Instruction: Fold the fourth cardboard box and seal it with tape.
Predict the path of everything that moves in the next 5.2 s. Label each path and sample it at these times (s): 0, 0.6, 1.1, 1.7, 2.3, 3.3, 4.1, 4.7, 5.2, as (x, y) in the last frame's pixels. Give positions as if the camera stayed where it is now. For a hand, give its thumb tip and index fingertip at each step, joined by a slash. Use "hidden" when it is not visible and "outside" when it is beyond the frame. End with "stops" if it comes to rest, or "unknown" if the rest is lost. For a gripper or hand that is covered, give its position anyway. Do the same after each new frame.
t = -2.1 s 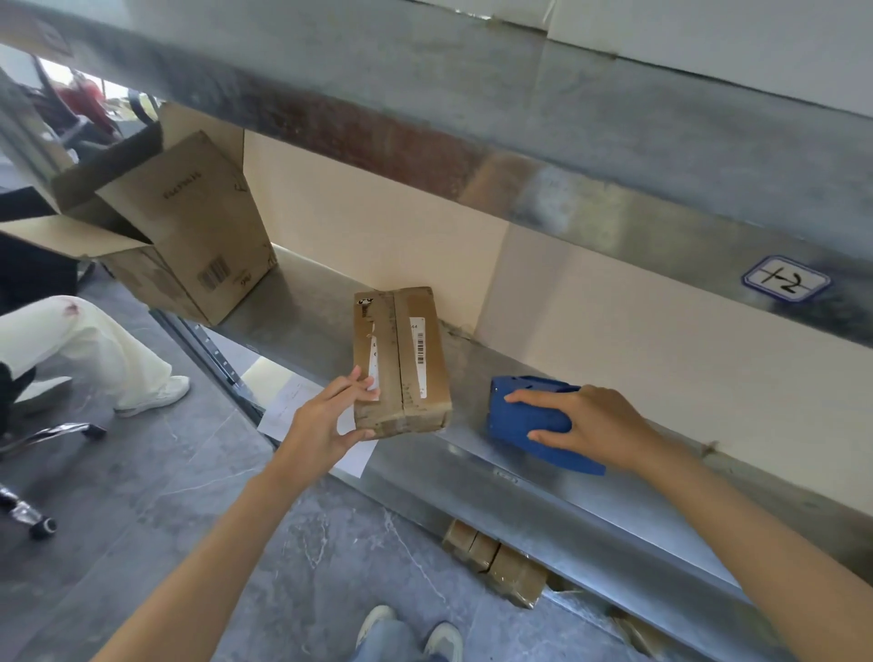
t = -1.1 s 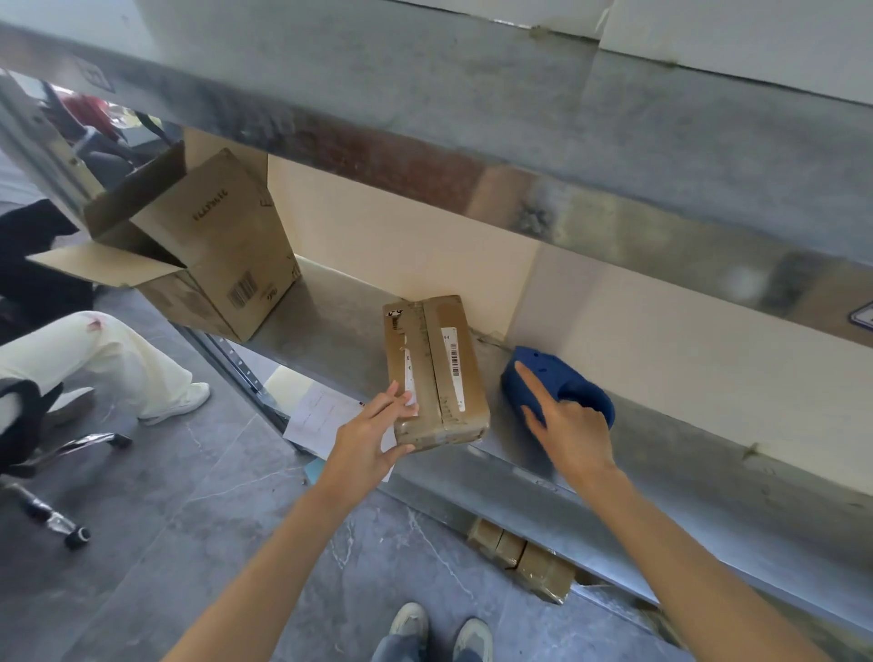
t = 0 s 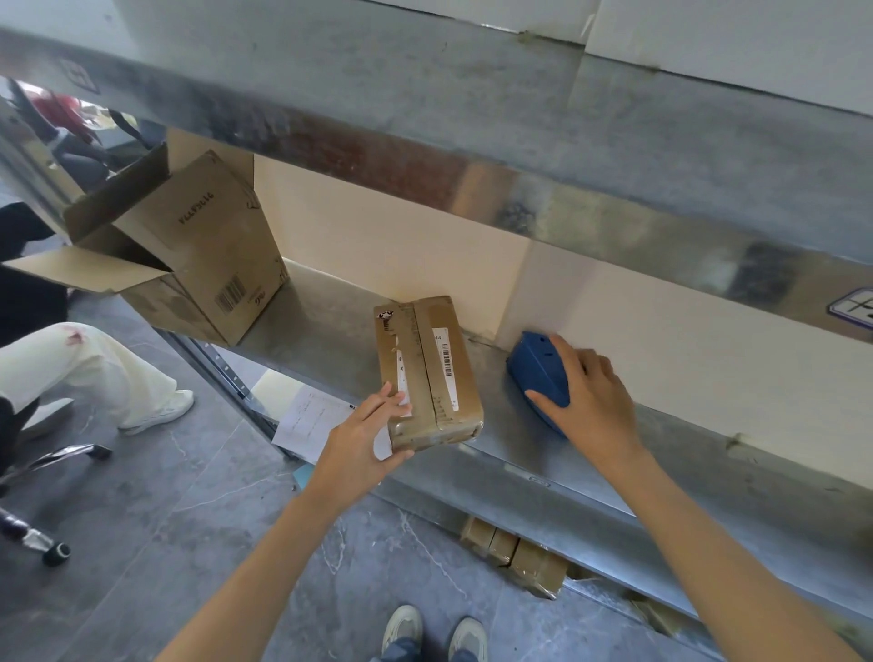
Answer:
small brown cardboard box with white labels: (427, 371) (427, 368) (425, 370) (424, 372) (427, 372) (428, 371) (434, 386) (414, 378) (408, 376)
left hand: (413, 450)/(409, 409) (413, 440)/(407, 409) (393, 425)/(404, 405) (391, 421)/(402, 404) (387, 426)/(401, 404) (428, 437)/(408, 403) (354, 423)/(364, 395) (373, 406)/(365, 372) (392, 394)/(374, 373)
right hand: (532, 391)/(556, 336) (460, 429)/(449, 389) (466, 408)/(451, 391) (476, 412)/(452, 393) (482, 411)/(452, 390) (456, 435)/(451, 394) (455, 444)/(423, 417) (476, 419)/(455, 371) (460, 445)/(442, 399)

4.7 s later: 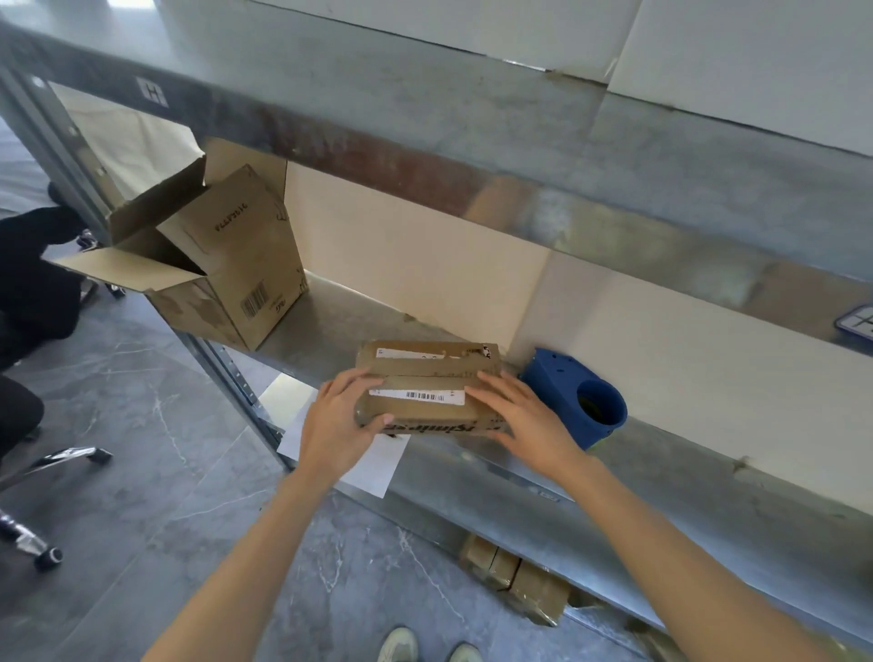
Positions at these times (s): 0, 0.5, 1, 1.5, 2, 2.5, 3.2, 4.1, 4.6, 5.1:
left hand: (389, 414)/(382, 380) (407, 403)/(391, 381) (443, 421)/(421, 380) (457, 440)/(432, 394) (447, 442)/(427, 389) (444, 442)/(427, 388) (440, 442)/(427, 390) (435, 443)/(427, 398) (433, 448)/(429, 403) (449, 438)/(440, 394)
right hand: (488, 431)/(469, 383) (473, 455)/(456, 410) (470, 440)/(461, 388) (460, 432)/(457, 384) (553, 394)/(563, 361) (553, 409)/(548, 366) (557, 415)/(534, 361) (543, 404)/(534, 363) (545, 408)/(531, 363) (553, 416)/(535, 368)

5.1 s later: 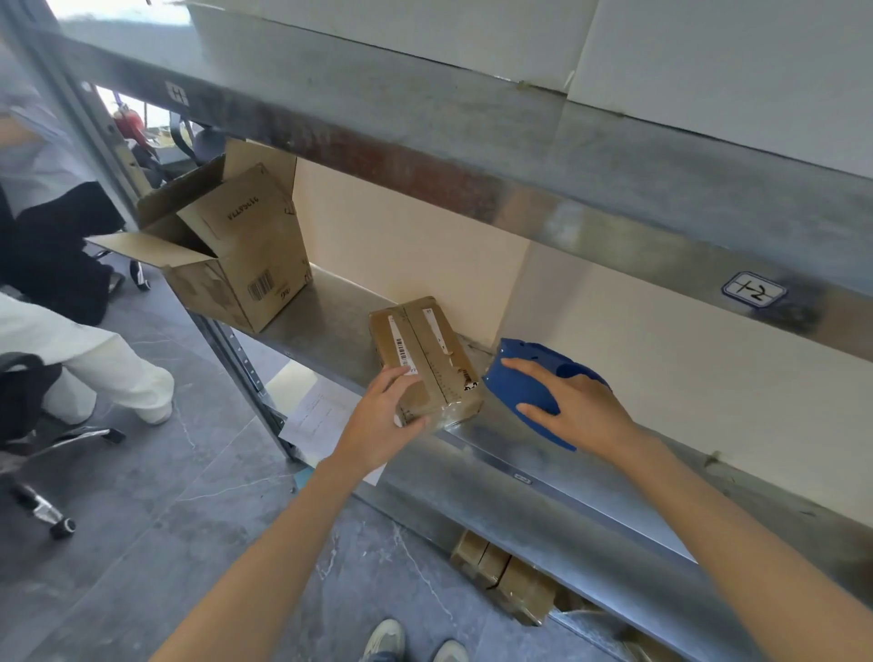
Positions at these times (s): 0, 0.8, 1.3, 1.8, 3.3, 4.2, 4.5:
blue tape dispenser: (543, 390) (495, 440) (503, 450) (504, 434) (493, 417) stops
left hand: (427, 415)/(422, 375) (421, 417)/(450, 398) (447, 430)/(475, 411) (456, 437)/(468, 414) (473, 422)/(483, 402) (478, 419)/(493, 402) (487, 428)/(500, 409)
right hand: (522, 397)/(508, 352) (491, 466)/(453, 424) (498, 477)/(462, 437) (498, 444)/(485, 391) (491, 414)/(489, 361) (494, 403)/(497, 356) (492, 408)/(489, 360)

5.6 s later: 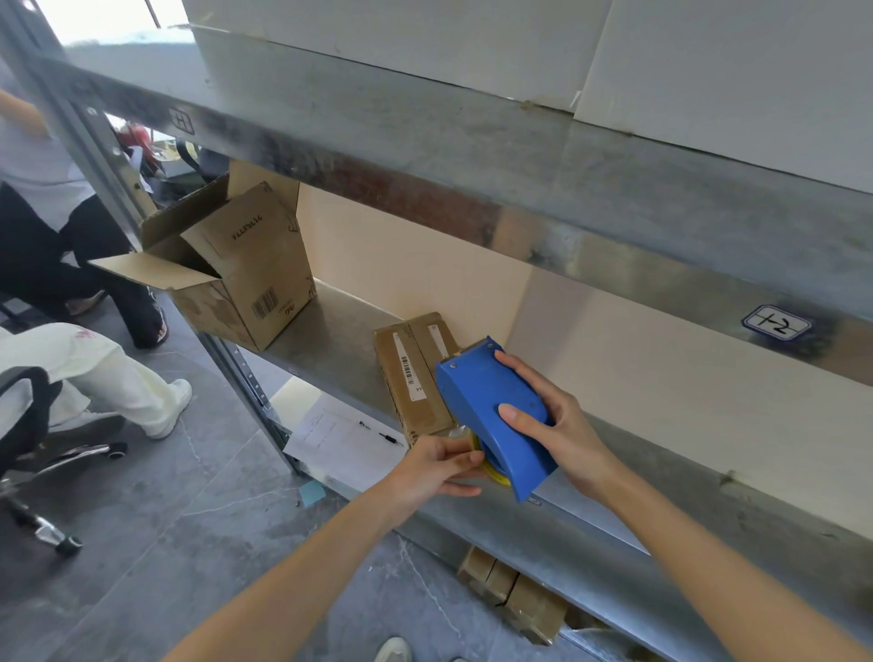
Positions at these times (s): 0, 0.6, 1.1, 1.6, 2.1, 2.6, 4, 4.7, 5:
blue tape dispenser: (496, 415) (492, 408) (496, 405) (487, 417) (478, 432) (482, 423) (485, 418) (507, 407) (516, 406)
yellow tape roll: (494, 463) (491, 460) (492, 454) hidden hidden hidden hidden (509, 458) (511, 454)
left hand: (485, 450)/(494, 446) (479, 433)/(486, 409) (472, 434)/(480, 404) (465, 423)/(469, 396) (473, 425)/(473, 402) (468, 430)/(482, 422) (465, 432)/(462, 403) (476, 454)/(484, 418) (478, 434)/(488, 415)
right hand: (495, 408)/(495, 358) (488, 430)/(491, 349) (493, 426)/(497, 344) (489, 449)/(483, 358) (480, 465)/(469, 369) (489, 460)/(478, 365) (488, 447)/(479, 359) (512, 403)/(507, 354) (521, 404)/(516, 360)

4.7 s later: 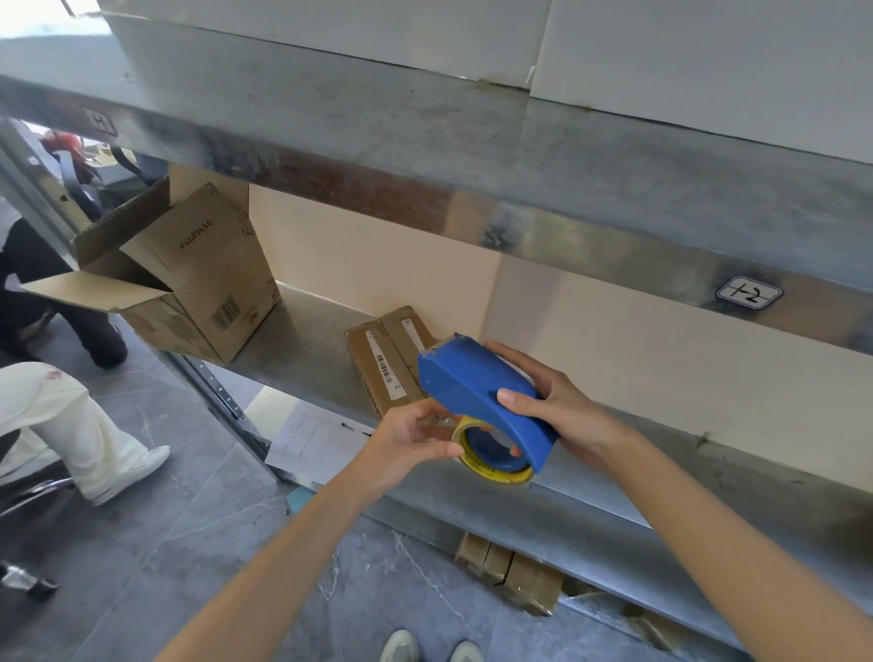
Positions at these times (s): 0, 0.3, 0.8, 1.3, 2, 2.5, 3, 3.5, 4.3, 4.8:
blue tape dispenser: (488, 399) (499, 395) (500, 386) (537, 379) (534, 400) (536, 400) (538, 417) stops
yellow tape roll: (495, 449) (497, 445) (498, 443) (450, 402) (461, 381) (469, 369) (467, 377) (453, 376) (462, 382) (465, 378)
left hand: (462, 448)/(466, 411) (462, 428)/(470, 407) (465, 440)/(466, 424) (426, 419)/(423, 391) (441, 404)/(438, 366) (437, 397)/(426, 356) (446, 394)/(436, 355) (450, 395)/(441, 349) (474, 400)/(467, 360) (455, 398)/(446, 348)
right hand: (493, 394)/(483, 344) (502, 394)/(493, 349) (500, 383)/(498, 348) (527, 397)/(547, 338) (528, 425)/(515, 377) (541, 420)/(535, 375) (510, 361)/(487, 349) (482, 386)/(473, 378) (462, 386)/(474, 395) (494, 381)/(471, 377)

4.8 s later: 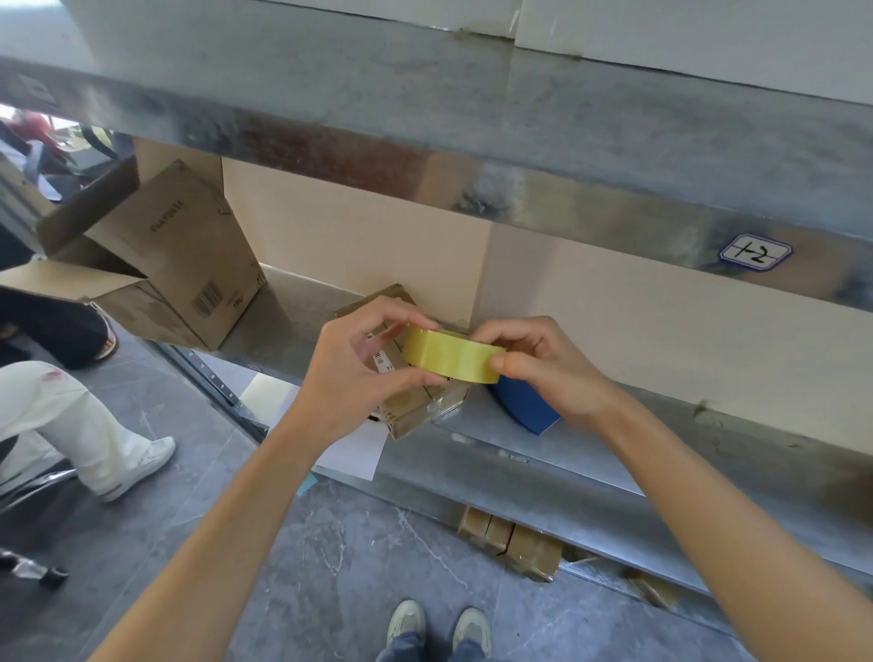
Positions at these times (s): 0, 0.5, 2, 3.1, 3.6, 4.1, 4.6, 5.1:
yellow tape roll: (453, 356) (447, 345) (434, 340) (423, 348) (424, 351) (427, 355) (411, 333) (345, 186)
left hand: (443, 377)/(433, 326) (432, 356)/(420, 310) (425, 367)/(404, 307) (438, 380)/(423, 325) (432, 379)/(421, 330) (436, 382)/(425, 328) (417, 364)/(400, 298) (355, 245)/(282, 72)
right hand: (483, 358)/(458, 355) (480, 321)/(457, 288) (456, 346)/(467, 315) (444, 341)/(434, 347) (451, 342)/(427, 338) (451, 346)/(426, 344) (443, 328)/(407, 314) (434, 207)/(362, 143)

